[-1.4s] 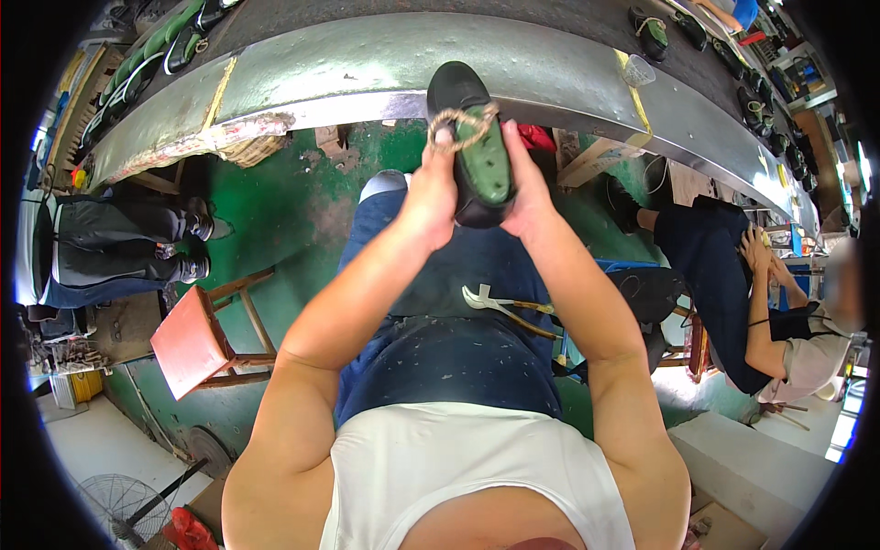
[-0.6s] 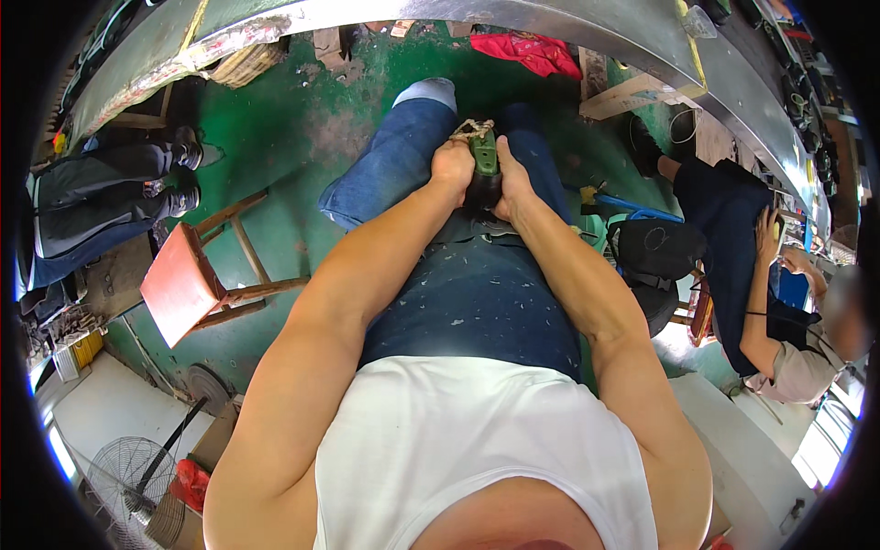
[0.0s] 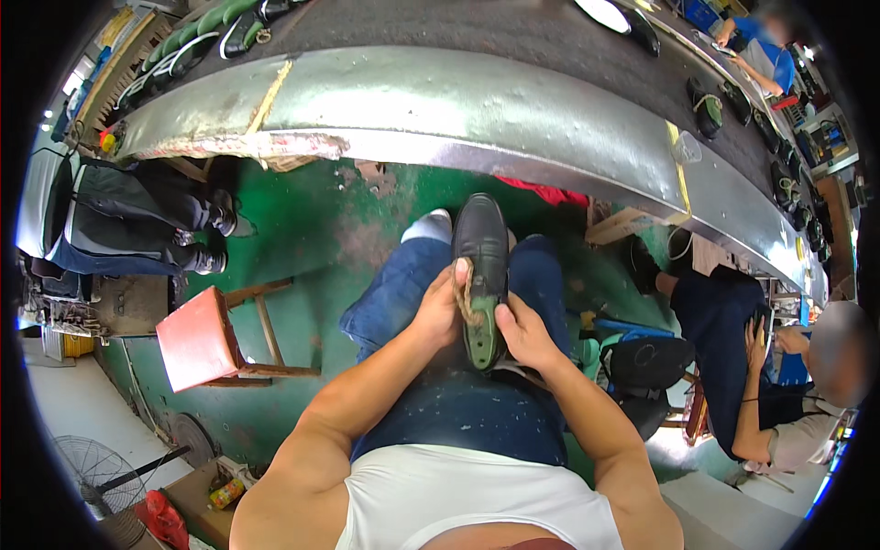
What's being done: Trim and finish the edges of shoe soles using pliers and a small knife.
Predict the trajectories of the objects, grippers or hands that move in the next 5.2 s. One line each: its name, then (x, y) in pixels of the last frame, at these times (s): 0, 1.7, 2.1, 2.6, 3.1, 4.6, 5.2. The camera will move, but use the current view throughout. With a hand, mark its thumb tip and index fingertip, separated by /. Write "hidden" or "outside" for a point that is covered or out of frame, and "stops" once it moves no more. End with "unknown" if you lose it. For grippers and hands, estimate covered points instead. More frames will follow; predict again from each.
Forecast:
black shoe on green last: (480, 275) (263, 31) stops
black shoe with white underside: hidden outside outside outside (408, 20) (467, 315) (469, 314)
black shoe with white underside: hidden outside outside outside (350, 30) (331, 103) (331, 103)
metal lasting pliers with brass-colored handles: (520, 371) (520, 371) (520, 371) (520, 371) (520, 371) (507, 305) (508, 304)
left hand: (460, 260)/(484, 260) outside outside outside/(365, 4) (341, 113)/(323, 75) (469, 265)/(472, 228) (463, 272)/(480, 236)
right hand: (498, 308)/(491, 290) (594, 92)/(596, 92) (590, 88)/(592, 88) (576, 81)/(581, 85) (573, 74)/(579, 71) (511, 337)/(495, 334) (510, 335)/(516, 317)

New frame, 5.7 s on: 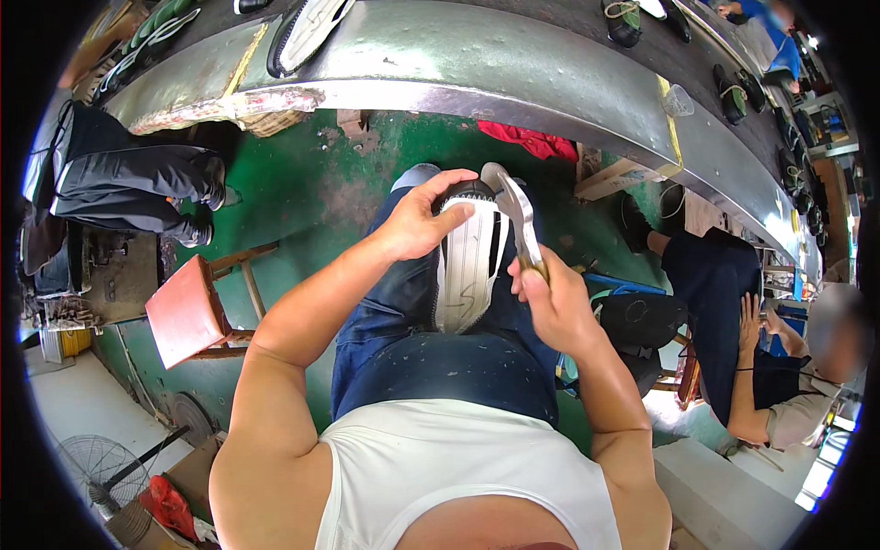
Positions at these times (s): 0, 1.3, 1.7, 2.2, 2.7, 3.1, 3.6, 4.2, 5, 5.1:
black shoe with white underside: (466, 257) (501, 264) (494, 256) (502, 255) (502, 256) (501, 252) (489, 249) (483, 260) stops
metal lasting pliers with brass-colored handles: (524, 231) (511, 287) (499, 295) (523, 263) (527, 243) (539, 255) (555, 279) (512, 257) (535, 260) (539, 258)
left hand: (469, 211)/(475, 178) (471, 300)/(465, 245) (458, 242)/(460, 239) (485, 265)/(495, 232) (491, 282)/(508, 247) (462, 296)/(466, 235) (522, 186)/(509, 207) (469, 223)/(486, 230) (502, 226)/(496, 222) (502, 227)/(495, 221)
right hand: (514, 277)/(513, 268) (533, 311)/(536, 282) (513, 320)/(518, 294) (528, 287)/(537, 273) (531, 263)/(535, 258) (539, 273)/(541, 262) (548, 305)/(551, 293) (522, 285)/(535, 278) (544, 277)/(534, 285) (549, 273)/(542, 282)

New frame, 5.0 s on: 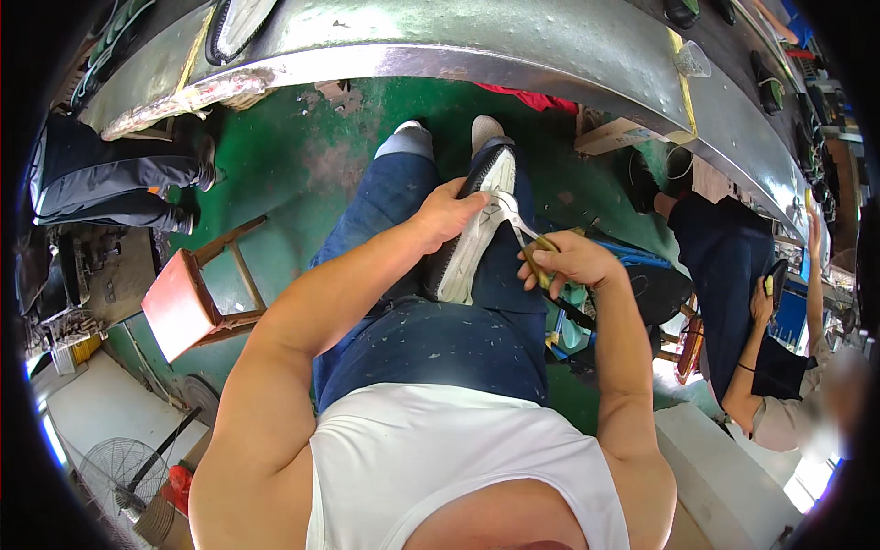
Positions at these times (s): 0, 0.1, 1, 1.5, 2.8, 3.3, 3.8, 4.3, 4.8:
black shoe with white underside: (472, 227) (471, 226) (469, 225) (470, 225) (471, 222) (408, 59) outside outside hidden
black shoe with white underside: (239, 26) (239, 26) (239, 26) (239, 26) (239, 26) (239, 26) (239, 26) outside (430, 226)
metal lasting pliers with brass-colored handles: (524, 234) (528, 231) (483, 261) (488, 290) (505, 211) (534, 219) (533, 210) (525, 212) (519, 224)
left hand: (486, 195)/(482, 188) (486, 197)/(481, 187) (485, 204)/(485, 203) (475, 230)/(465, 190) (460, 242)/(443, 195) outside/(404, 7) outside outside (433, 212)/(419, 130)
right hand: (534, 254)/(524, 260) (539, 250)/(532, 256) (501, 287)/(509, 265) (507, 312)/(515, 300) (513, 223)/(506, 242) (543, 225)/(517, 237) (543, 216)/(514, 231) (539, 217)/(510, 232) (510, 259)/(506, 249)

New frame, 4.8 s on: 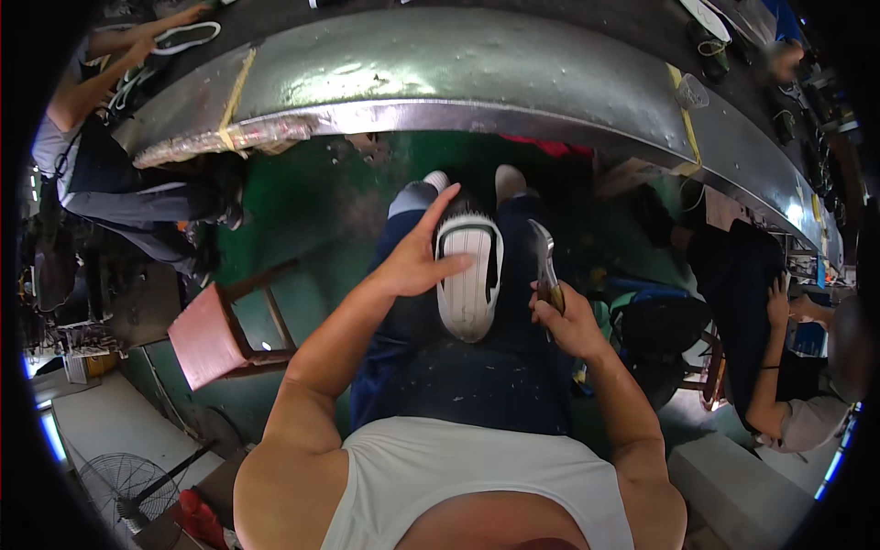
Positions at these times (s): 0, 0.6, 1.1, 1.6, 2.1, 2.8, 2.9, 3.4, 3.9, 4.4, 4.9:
black shoe with white underside: (467, 269) (474, 278) (476, 274) (486, 266) (497, 268) (511, 271) (509, 273) (497, 260) stops
metal lasting pliers with brass-colored handles: (546, 268) (517, 274) (513, 267) (531, 233) (541, 262) (524, 286) (517, 291) (509, 292) (529, 255) (522, 230) (527, 263)
left hand: (469, 257)/(456, 182) (477, 229)/(483, 196) (478, 232)/(483, 198) (489, 224)/(491, 194) (473, 273)/(493, 219) (484, 313)/(476, 246) (483, 309)/(480, 252) (461, 246)/(464, 237) (487, 261)/(492, 223) (486, 279)/(482, 246) (478, 302)/(461, 247)
right hand: (539, 301)/(535, 292) (518, 301)/(509, 302) (520, 298)/(526, 285) (526, 264)/(534, 261) (518, 282)/(534, 266) (555, 303)/(549, 270) (550, 308)/(547, 282) (521, 320)/(524, 300) (537, 283)/(543, 278) (526, 245)/(535, 243) (531, 286)/(534, 284)

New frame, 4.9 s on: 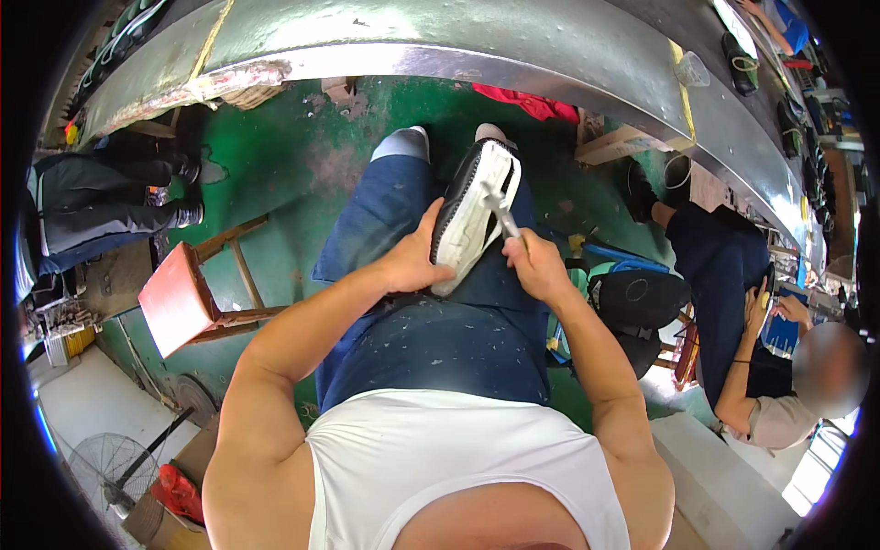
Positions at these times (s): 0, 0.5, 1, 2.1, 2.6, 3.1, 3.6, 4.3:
black shoe with white underside: (474, 216) (475, 212) (470, 232) (472, 226) (475, 236) (477, 231) (482, 232) (487, 231)
metal lasting pliers with brass-colored handles: (505, 219) (549, 233) (502, 234) (506, 244) (522, 207) (506, 262) (511, 276) (499, 303)
left hand: (451, 257)/(435, 198) (518, 156)/(508, 128) (454, 188)/(471, 194) (488, 199)/(476, 185) (504, 213)/(479, 196) (502, 209)/(486, 198) (497, 232)/(478, 191) (481, 249)/(462, 195)
right hand: (508, 243)/(511, 242) (534, 255)/(533, 245) (524, 262)/(526, 227) (498, 259)/(492, 268) (533, 221)/(531, 242) (517, 284)/(524, 266) (517, 297)/(527, 288) (510, 319)/(521, 317)

